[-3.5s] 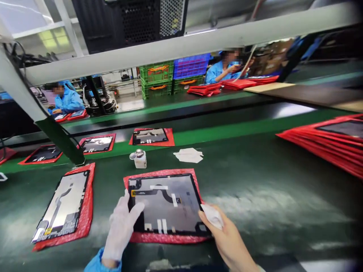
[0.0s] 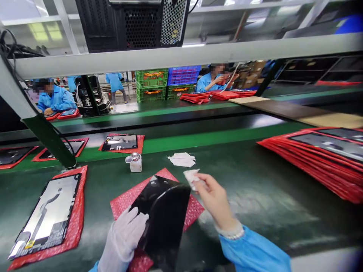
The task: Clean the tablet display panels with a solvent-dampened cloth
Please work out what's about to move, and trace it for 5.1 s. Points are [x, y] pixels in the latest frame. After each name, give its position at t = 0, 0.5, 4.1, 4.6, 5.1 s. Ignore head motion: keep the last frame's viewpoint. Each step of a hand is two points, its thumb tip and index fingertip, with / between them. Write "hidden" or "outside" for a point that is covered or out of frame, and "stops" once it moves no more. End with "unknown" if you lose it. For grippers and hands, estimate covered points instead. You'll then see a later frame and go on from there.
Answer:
tablet display panel: [50, 214] [50, 214] [63, 210] [44, 240] [148, 222]
red bubble-wrap sleeve: [54, 217] [54, 217] [54, 217] [28, 261] [144, 233]
white wiping cloth: [192, 178] [147, 252] hidden hidden [189, 210]
left hand: [135, 228]/[141, 216] [138, 251]/[146, 233] [22, 255]/[20, 249] unknown
right hand: [195, 182]/[192, 177] [155, 226]/[156, 232] [98, 171]/[93, 170] [64, 203]/[72, 202] [172, 208]/[173, 211]

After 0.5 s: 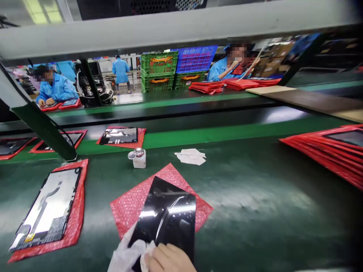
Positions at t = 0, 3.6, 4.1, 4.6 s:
tablet display panel: [50, 208] [64, 203] [46, 232] [151, 224]
red bubble-wrap sleeve: [54, 212] [54, 212] [26, 257] [147, 240]
white wiping cloth: [148, 254] hidden hidden [199, 217]
left hand: [139, 251]/[148, 233] [23, 246]/[22, 240] unknown
right hand: [157, 227]/[159, 233] [98, 166]/[92, 164] [63, 197]/[72, 195] [178, 212]/[179, 214]

